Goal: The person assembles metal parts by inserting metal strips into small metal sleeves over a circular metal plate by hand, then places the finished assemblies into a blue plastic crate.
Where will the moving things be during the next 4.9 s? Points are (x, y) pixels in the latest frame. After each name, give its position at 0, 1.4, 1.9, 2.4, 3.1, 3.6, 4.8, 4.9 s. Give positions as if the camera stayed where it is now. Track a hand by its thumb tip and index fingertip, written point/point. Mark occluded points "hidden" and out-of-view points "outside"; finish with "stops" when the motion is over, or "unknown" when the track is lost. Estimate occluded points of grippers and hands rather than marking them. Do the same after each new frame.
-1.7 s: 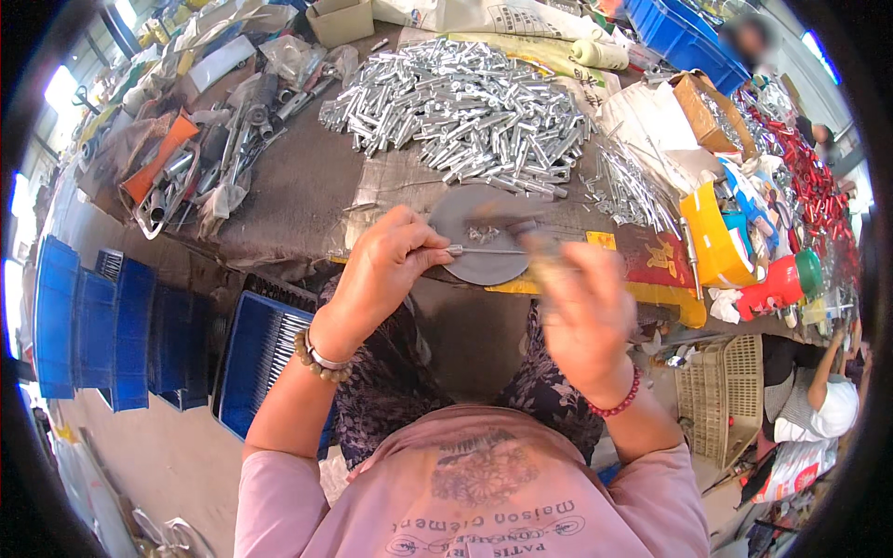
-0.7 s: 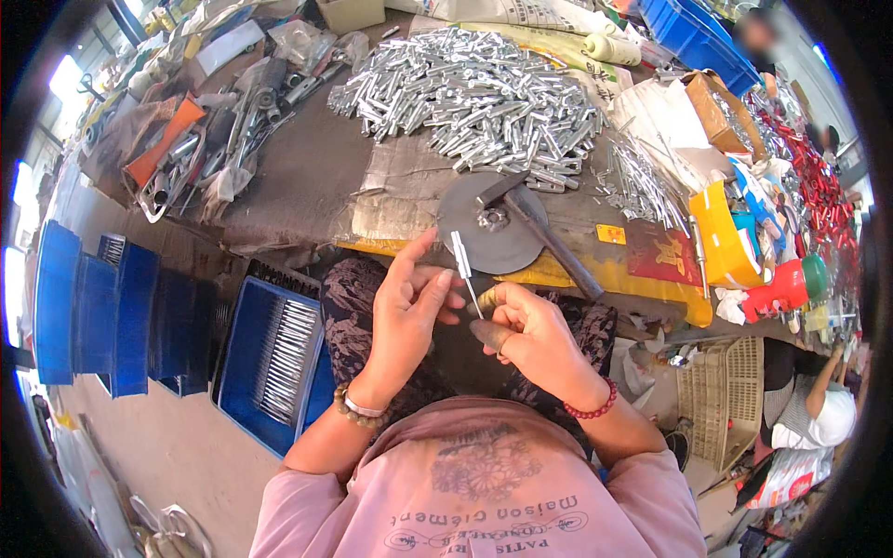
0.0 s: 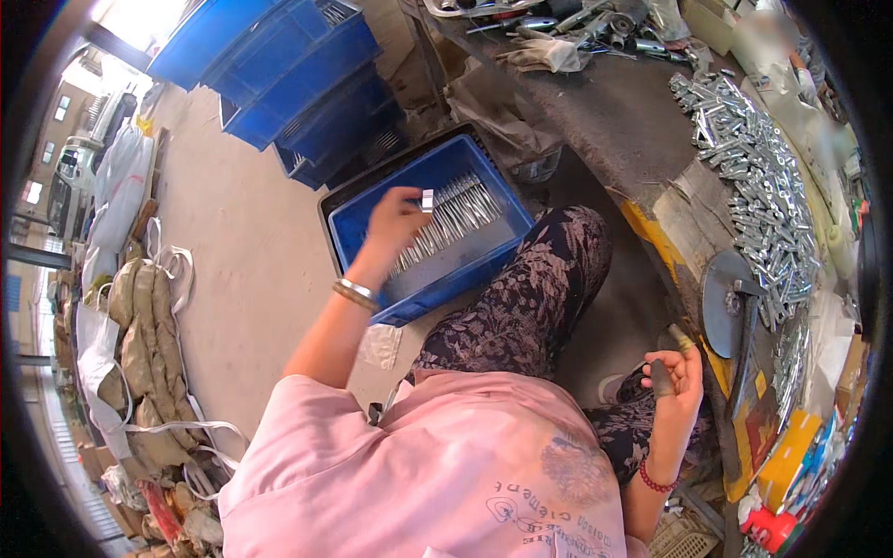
small silver metal sleeve: hidden hidden (705, 163) (697, 280) (705, 293) (698, 296) stops
thin metal strip: hidden hidden hidden hidden (748, 326) (713, 321) (704, 328) (708, 328)
left hand: (429, 217)/(419, 196) (682, 152)/(688, 133) (696, 165)/(704, 155) (681, 272)/(695, 262) (692, 287)/(704, 279) (686, 288)/(698, 282) (677, 294)/(691, 288) (685, 294)/(696, 287)
right hand: (658, 359)/(671, 334) (629, 369)/(643, 342) (722, 415)/(734, 398) (786, 317)/(797, 312) (749, 329)/(751, 322) (715, 355)/(717, 355) (760, 361)/(767, 353) (766, 365)/(771, 358)

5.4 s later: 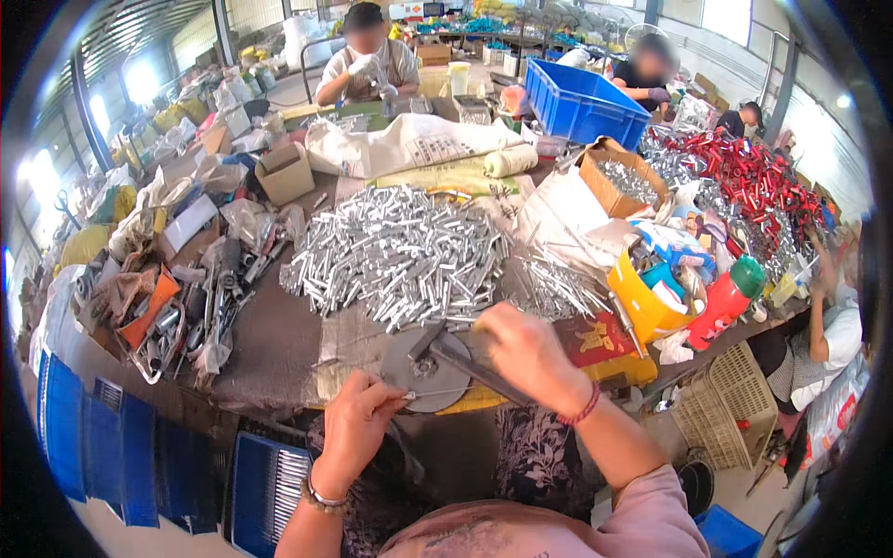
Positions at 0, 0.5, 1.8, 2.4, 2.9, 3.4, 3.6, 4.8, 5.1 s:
dark hammer: (472, 368) hidden (469, 356) (465, 372) (456, 387) (455, 356) stops
small silver metal sleeve: (409, 396) (413, 386) (413, 388) (410, 388) (409, 387) (411, 389) (406, 391) (280, 470) (280, 454)
left hand: (399, 403)/(397, 394) (400, 394)/(399, 387) (403, 396)/(401, 384) (400, 397)/(397, 387) (400, 396)/(398, 385) (397, 395)/(397, 383) (396, 397)/(395, 379) (287, 467)/(275, 464) (279, 451)/(270, 452)
right hand: (491, 338)/(482, 330) (427, 372)/(411, 337) (484, 370)/(466, 343) (484, 402)/(452, 380) (482, 411)/(451, 389) (469, 377)/(451, 363) (457, 423)/(459, 410) (461, 380)/(455, 364) (459, 383)/(457, 368)

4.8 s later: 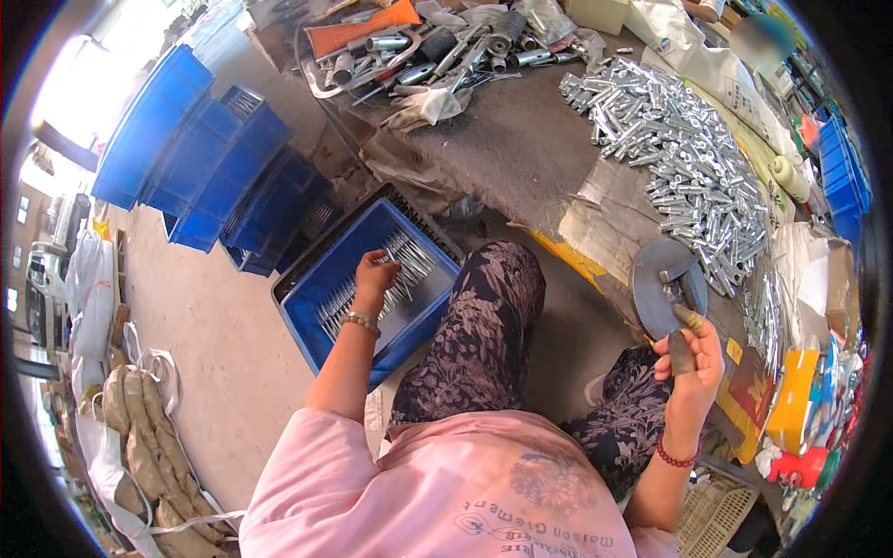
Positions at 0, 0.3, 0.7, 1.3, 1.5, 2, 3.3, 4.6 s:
small silver metal sleeve: (386, 259) (396, 243) hidden hidden hidden hidden hidden hidden
small silver metal sleeve: hidden hidden hidden hidden (599, 128) (591, 201) (644, 306) (634, 304)
left hand: (398, 261)/(385, 250) (399, 240)/(387, 235) (390, 223)/(388, 225) (590, 160)/(594, 138) (593, 148)/(599, 126) (577, 207)/(597, 184) (632, 308)/(659, 296) (617, 303)/(626, 293)
right hand: (676, 331)/(677, 311) (674, 334)/(676, 315) (675, 338)/(675, 318) (659, 338)/(655, 318) (656, 335)/(656, 311) (734, 323)/(740, 303) (667, 346)/(673, 337) (665, 336)/(664, 338)

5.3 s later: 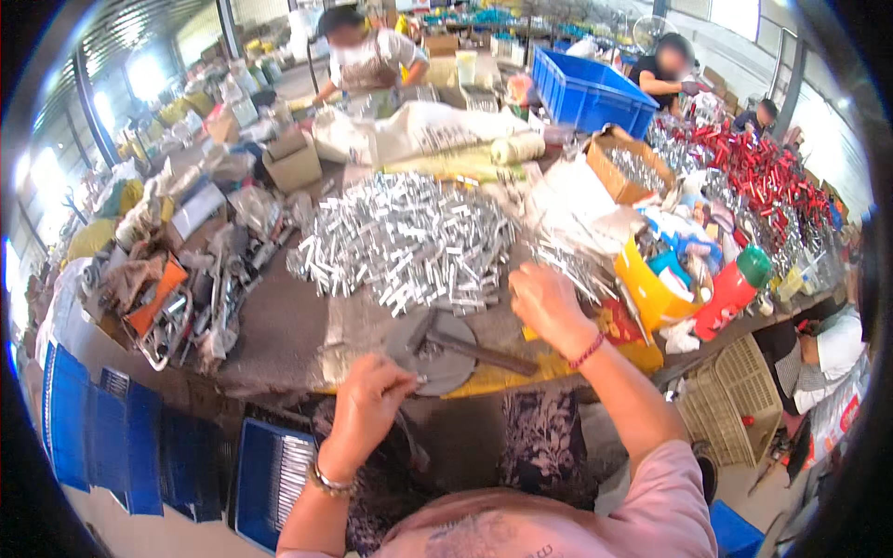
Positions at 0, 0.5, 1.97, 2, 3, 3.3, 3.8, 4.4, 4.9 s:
dark hammer: (467, 349) (467, 349) (458, 374) (457, 370) (474, 339) stops
small silver metal sleeve: (421, 378) (422, 372) (416, 375) (418, 374) (410, 383) (339, 389) (284, 448) hidden hidden
thin metal strip: (444, 377) hidden (453, 370) (451, 370) (432, 415) (372, 428) hidden hidden hidden
left hand: (409, 386)/(404, 380) (410, 377)/(405, 372) (411, 385)/(406, 374) (411, 385)/(406, 374) (412, 402)/(388, 368) (347, 406)/(326, 381) (288, 449)/(280, 447) (266, 451)/(258, 457) (306, 316)/(293, 290)
right hand: (517, 296)/(520, 292) (441, 371)/(439, 359) (492, 391)/(463, 369) (491, 391)/(461, 370) (441, 439)/(442, 422) (455, 399)/(449, 377) (472, 370)/(465, 357) (460, 377)/(452, 363) (461, 385)/(448, 372)

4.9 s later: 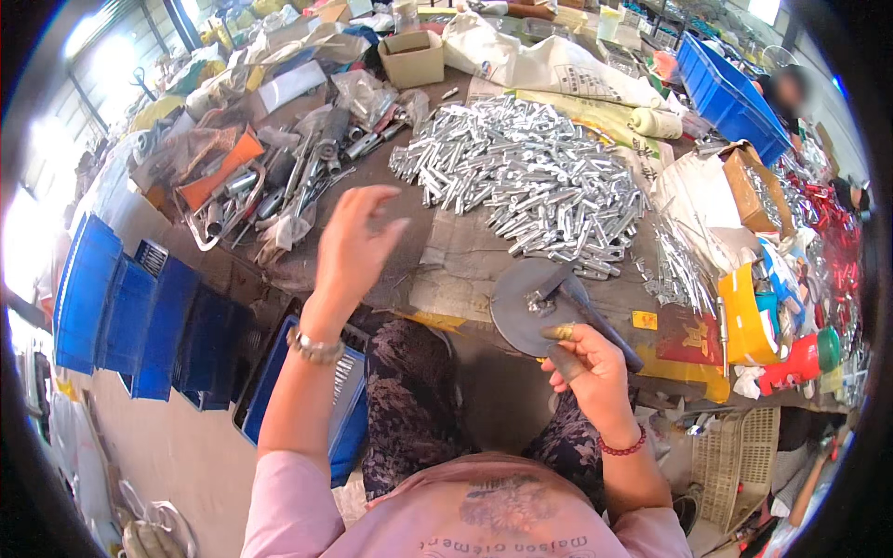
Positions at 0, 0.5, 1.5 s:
small silver metal sleeve: hidden (456, 193) (462, 263)
left hand: (401, 226)/(394, 193) (464, 213)/(451, 187) (464, 275)/(462, 259)
right hand: (554, 353)/(544, 334) (546, 353)/(536, 335) (527, 368)/(524, 347)

